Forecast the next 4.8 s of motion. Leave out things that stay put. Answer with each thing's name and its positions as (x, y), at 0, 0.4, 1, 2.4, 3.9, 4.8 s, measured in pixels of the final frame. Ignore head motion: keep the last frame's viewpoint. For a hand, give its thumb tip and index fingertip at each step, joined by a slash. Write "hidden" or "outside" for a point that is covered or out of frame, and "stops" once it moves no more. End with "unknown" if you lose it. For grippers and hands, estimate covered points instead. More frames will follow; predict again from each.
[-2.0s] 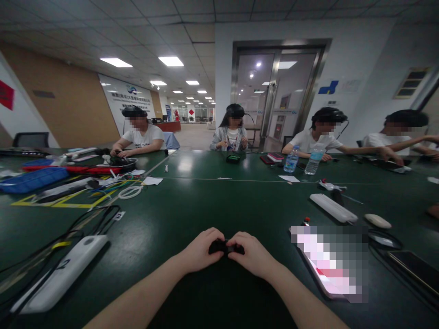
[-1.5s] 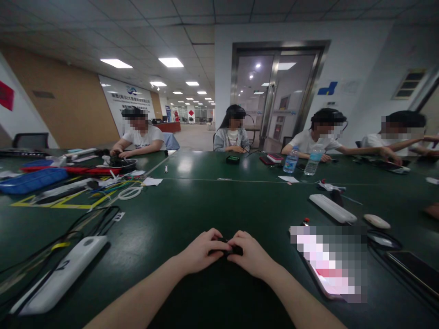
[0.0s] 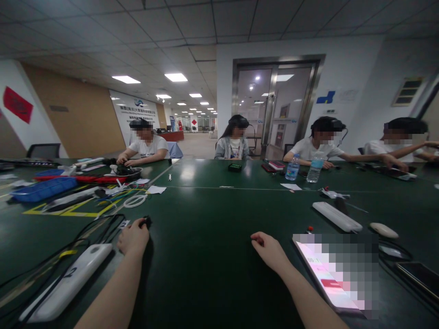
small black electronic device: (145, 222) (143, 223) (140, 223) (226, 250) (227, 257) (226, 257)
left hand: (144, 223)/(142, 221) (146, 222)/(134, 223) (146, 223)/(132, 227) (224, 259)/(229, 243) (225, 267)/(232, 251) (225, 267)/(233, 249)
right hand: (254, 242)/(250, 238) (254, 242)/(250, 239) (254, 242)/(250, 239) (252, 240)/(248, 238) (267, 221)/(267, 220) (265, 223)/(267, 223)

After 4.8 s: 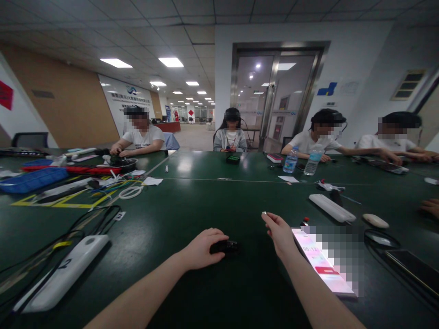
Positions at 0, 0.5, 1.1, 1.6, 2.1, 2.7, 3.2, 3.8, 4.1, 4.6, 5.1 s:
small black electronic device: (224, 247) (224, 247) (223, 246) (222, 246) (225, 245) (223, 240) (224, 239) (146, 212) stops
tiny memory card: (264, 213) (249, 218) (230, 244) hidden hidden hidden hidden hidden hidden hidden hidden
left hand: (223, 256)/(231, 239) (222, 256)/(230, 240) (223, 257)/(230, 243) (222, 256)/(227, 245) (220, 254)/(232, 251) (217, 251)/(230, 247) (218, 251)/(229, 248) (148, 212)/(148, 209) (145, 213)/(143, 210) (143, 213)/(144, 210) (143, 214)/(134, 210)
right hand: (263, 214)/(264, 214) (250, 221)/(251, 216) (233, 251)/(228, 244) (232, 257)/(226, 249) (232, 257)/(227, 249) (232, 247)/(230, 251) (232, 250)/(231, 253) (247, 231)/(246, 233) (247, 233)/(245, 234) stops

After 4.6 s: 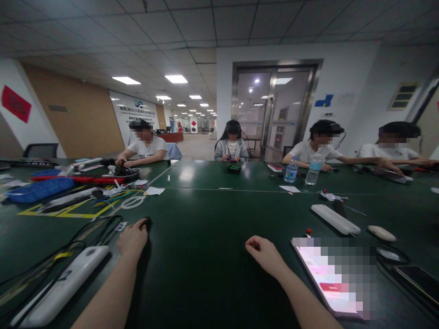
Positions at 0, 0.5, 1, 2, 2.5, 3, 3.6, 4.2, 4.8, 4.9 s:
small black electronic device: (146, 223) (144, 223) (143, 223) (141, 224) (141, 224) (203, 239) (223, 260) (224, 258) stops
left hand: (144, 224)/(145, 221) (144, 224)/(135, 221) (144, 225)/(136, 221) (144, 226)/(134, 227) (145, 225)/(134, 225) (203, 246)/(205, 236) (225, 270)/(231, 255) (222, 268)/(229, 249) (219, 265)/(227, 248) (219, 264)/(227, 248)
right hand: (248, 247)/(245, 247) (248, 247)/(245, 248) (248, 248)/(245, 248) (247, 248)/(244, 247) (247, 248)/(244, 248) (247, 247)/(243, 246) (234, 272)/(232, 264) (265, 222)/(265, 222) (265, 226)/(266, 227) (265, 226)/(266, 227)

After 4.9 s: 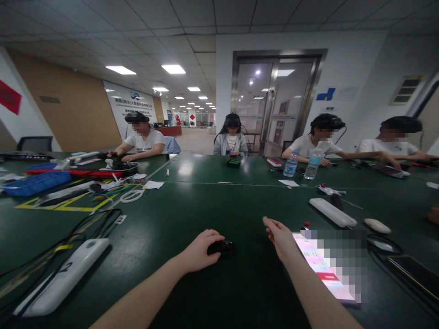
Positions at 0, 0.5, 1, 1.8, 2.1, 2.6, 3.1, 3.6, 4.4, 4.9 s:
small black electronic device: (221, 248) (221, 247) (221, 247) (220, 247) (220, 247) (220, 247) (221, 247) (165, 215) (141, 217) (140, 217)
tiny memory card: (265, 218) (264, 219) (256, 218) (228, 245) hidden hidden hidden hidden hidden hidden
left hand: (219, 256)/(226, 240) (219, 256)/(226, 240) (219, 256)/(227, 240) (220, 256)/(228, 242) (220, 256)/(227, 242) (220, 256)/(227, 242) (219, 257)/(230, 253) (164, 218)/(167, 213) (142, 218)/(140, 215) (141, 218)/(139, 215)
right hand: (264, 219)/(265, 220) (263, 220)/(265, 220) (256, 220)/(257, 218) (229, 251)/(225, 245) (228, 254)/(224, 248) (228, 255)/(223, 249) (227, 258)/(223, 249) (245, 236)/(241, 232) (253, 235)/(248, 232) (253, 236)/(248, 232)

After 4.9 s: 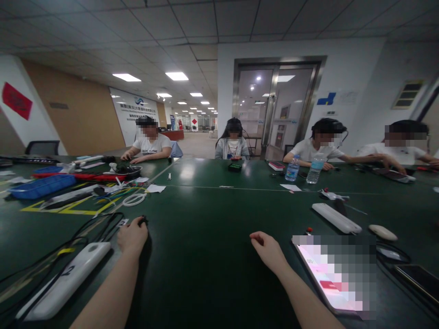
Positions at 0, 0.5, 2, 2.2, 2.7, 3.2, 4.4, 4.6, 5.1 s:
small black electronic device: (142, 221) (141, 221) (223, 238) stops
tiny memory card: hidden hidden hidden hidden hidden (257, 219) (254, 220) (252, 220) (234, 232)
left hand: (143, 221)/(140, 219) (142, 223)/(139, 219) (221, 244)/(225, 226) (221, 247)/(225, 227) (223, 250)/(226, 229) stops
right hand: (254, 241)/(249, 238) (254, 240)/(249, 238) (252, 228)/(250, 224) (245, 231)/(241, 228) (229, 252)/(226, 244) (255, 219)/(257, 219) (253, 220)/(256, 219) (251, 220)/(254, 219) (234, 237)/(235, 231)

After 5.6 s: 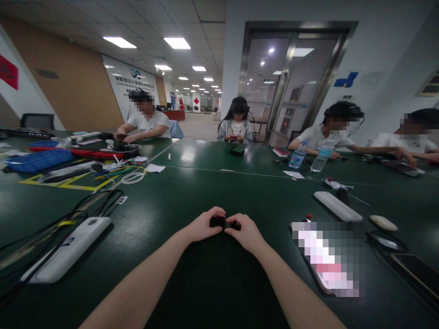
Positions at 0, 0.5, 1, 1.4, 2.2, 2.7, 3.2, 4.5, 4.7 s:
small black electronic device: (222, 222) (223, 223) (222, 223) (222, 223) (222, 222) (221, 222) (222, 223) (155, 200) (154, 198)
left hand: (222, 230)/(226, 215) (222, 229)/(227, 218) (222, 230)/(225, 222) (222, 230)/(224, 223) (222, 230)/(224, 222) (222, 230)/(223, 224) (222, 230)/(225, 226) (154, 199)/(154, 196) (153, 199)/(153, 196)
right hand: (227, 230)/(225, 224) (227, 230)/(224, 224) (227, 230)/(224, 225) (227, 231)/(225, 225) (229, 228)/(224, 221) (229, 229)/(224, 223) (228, 229)/(223, 225) (253, 215)/(249, 211) (252, 216)/(248, 212)

